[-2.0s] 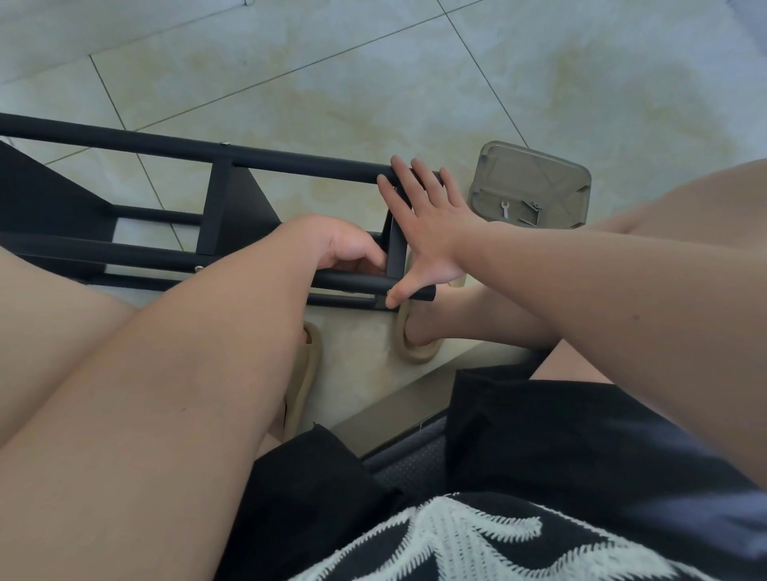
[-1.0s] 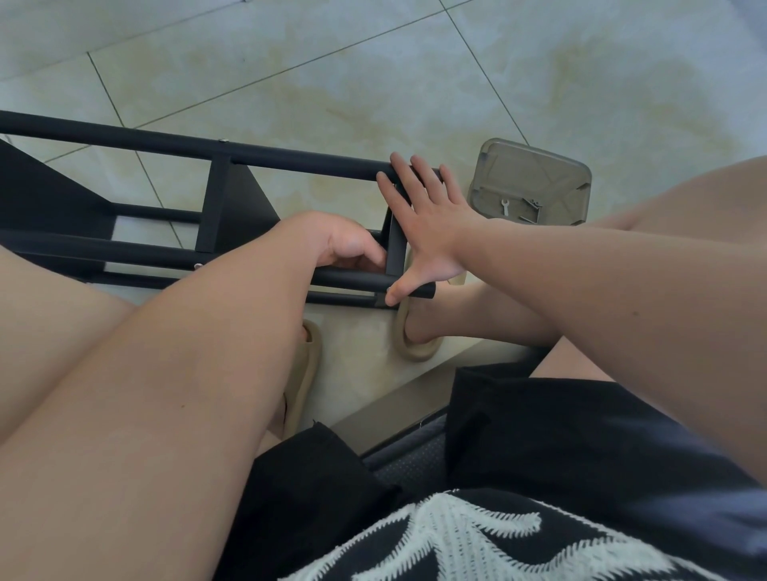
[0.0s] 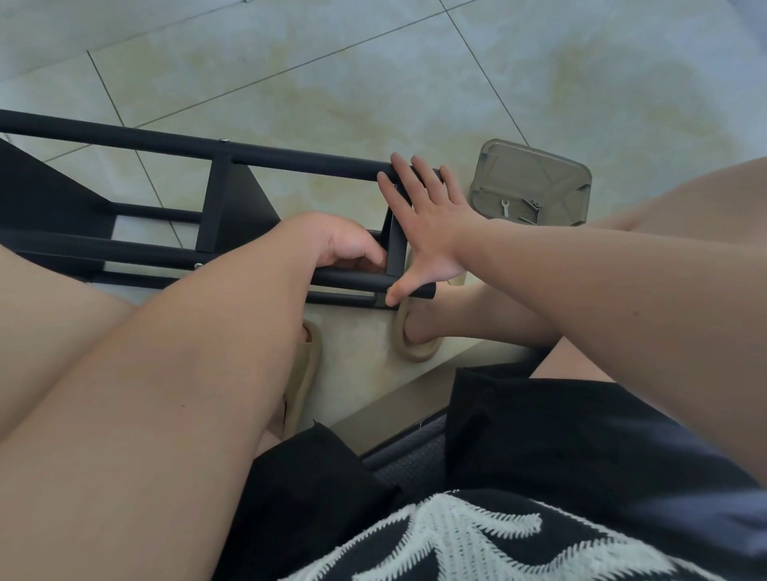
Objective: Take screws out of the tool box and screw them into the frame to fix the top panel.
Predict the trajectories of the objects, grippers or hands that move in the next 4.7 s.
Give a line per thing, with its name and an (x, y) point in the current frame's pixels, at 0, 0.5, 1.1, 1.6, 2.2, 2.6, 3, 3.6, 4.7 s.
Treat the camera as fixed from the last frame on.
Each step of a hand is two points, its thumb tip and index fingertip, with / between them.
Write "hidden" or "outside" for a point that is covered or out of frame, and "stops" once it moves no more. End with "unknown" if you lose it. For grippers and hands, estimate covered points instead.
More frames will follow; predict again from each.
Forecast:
black metal shelf frame: (229, 211) (230, 211) (230, 211) (233, 215) (234, 214) (233, 174) (231, 158) (230, 184) (223, 167)
left hand: (381, 274)/(380, 279) (384, 273)/(382, 282) (380, 274)/(391, 279) (354, 250)/(328, 260) (323, 243)/(297, 238) (295, 124)/(286, 119) (284, 59)/(268, 51) (250, 59)/(242, 66) (476, 158)/(483, 137)
right hand: (380, 301)/(384, 169) (380, 302)/(385, 170) (380, 302)/(385, 170) (384, 295)/(381, 166) (393, 257)/(388, 195) (392, 160)/(393, 63) (359, 74)/outside (304, 70)/(293, 23) (532, 198)/(528, 190)

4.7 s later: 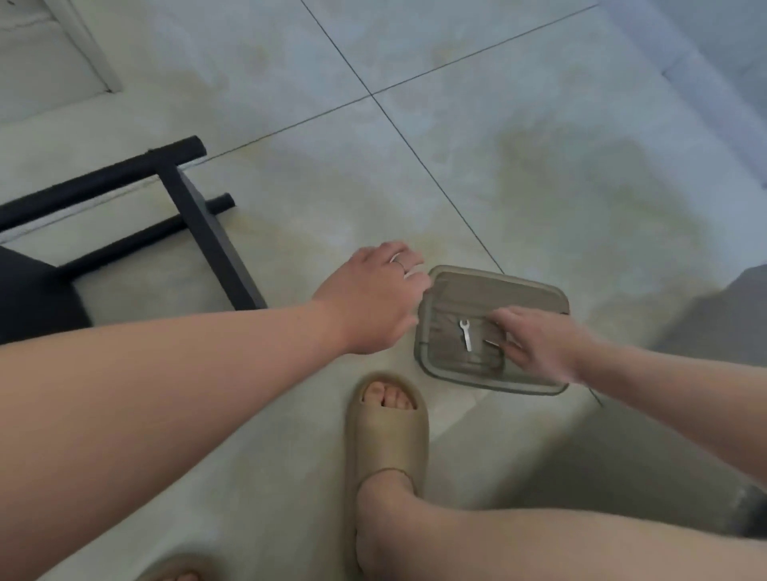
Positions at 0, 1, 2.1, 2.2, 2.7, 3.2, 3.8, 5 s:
black metal shelf frame: (54, 311) (54, 311) (54, 311) (54, 311) (54, 311) (41, 326) stops
long silver screw: hidden hidden (240, 345) (244, 340) (260, 358) (273, 341) (275, 355) (265, 361)
left hand: (417, 313)/(425, 277) (422, 351)/(425, 321) (150, 335)/(144, 313) (176, 329)/(168, 321) (252, 283)/(248, 333) (266, 312)/(261, 341) (263, 308)/(261, 338) (265, 308)/(258, 345)
right hand: (500, 342)/(492, 324) (492, 320)/(500, 320) (279, 327)/(244, 358) (271, 330)/(241, 350) (274, 362)/(276, 358) (288, 355)/(293, 350) (290, 366)/(296, 362) (266, 363)/(280, 361)

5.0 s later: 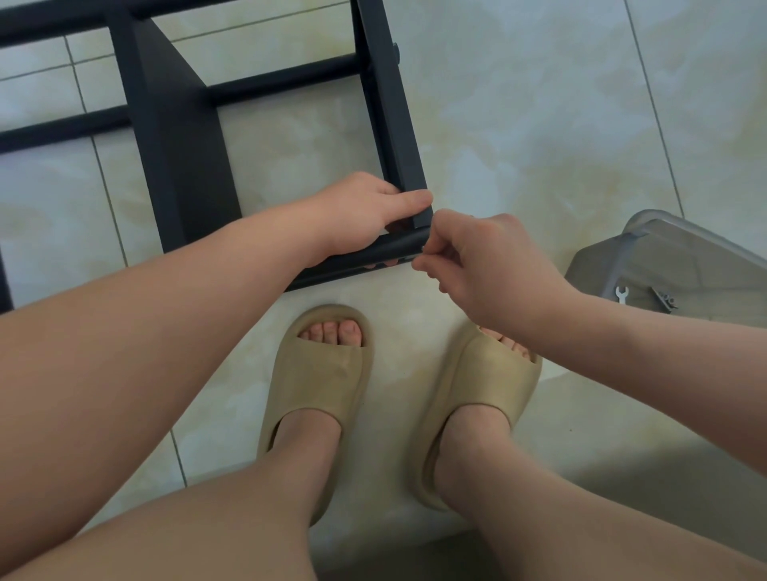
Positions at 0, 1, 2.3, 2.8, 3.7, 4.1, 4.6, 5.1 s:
black metal shelf frame: (187, 147) (186, 148) (185, 148) (186, 148) (186, 148) (187, 148) (186, 148) (176, 133)
long silver screw: (419, 254) (415, 254) (413, 258) (414, 258) (415, 257) (414, 257) (414, 257) (404, 233)
left hand: (435, 193)/(409, 234) (424, 194)/(413, 233) (419, 197)/(412, 234) (420, 195)/(407, 234) (420, 194)/(410, 233) (420, 194)/(410, 235) (420, 193)/(410, 237) (417, 164)/(393, 213)
right hand: (420, 257)/(436, 260) (421, 252)/(439, 261) (420, 253)/(436, 259) (420, 259)/(438, 267) (431, 269)/(437, 271) (429, 260)/(435, 264) (429, 254)/(433, 263) (417, 220)/(424, 224)

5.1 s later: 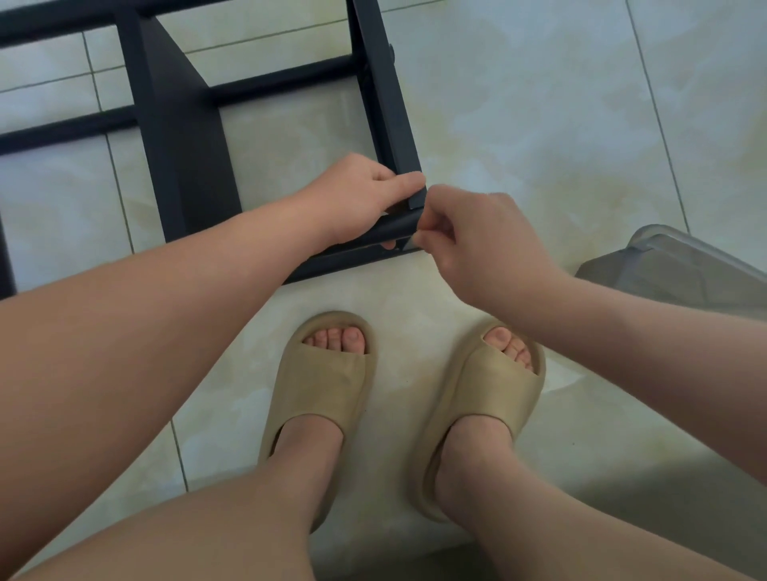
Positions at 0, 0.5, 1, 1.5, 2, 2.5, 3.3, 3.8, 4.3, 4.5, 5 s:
right hand: (423, 230)/(430, 235) (424, 234)/(433, 238) (421, 230)/(433, 231) (417, 219)/(432, 237) (416, 227)/(436, 241) (422, 229)/(434, 242) (417, 227)/(443, 239) (416, 228)/(438, 233) (417, 227)/(436, 230) (414, 224)/(445, 231) (409, 215)/(441, 228)

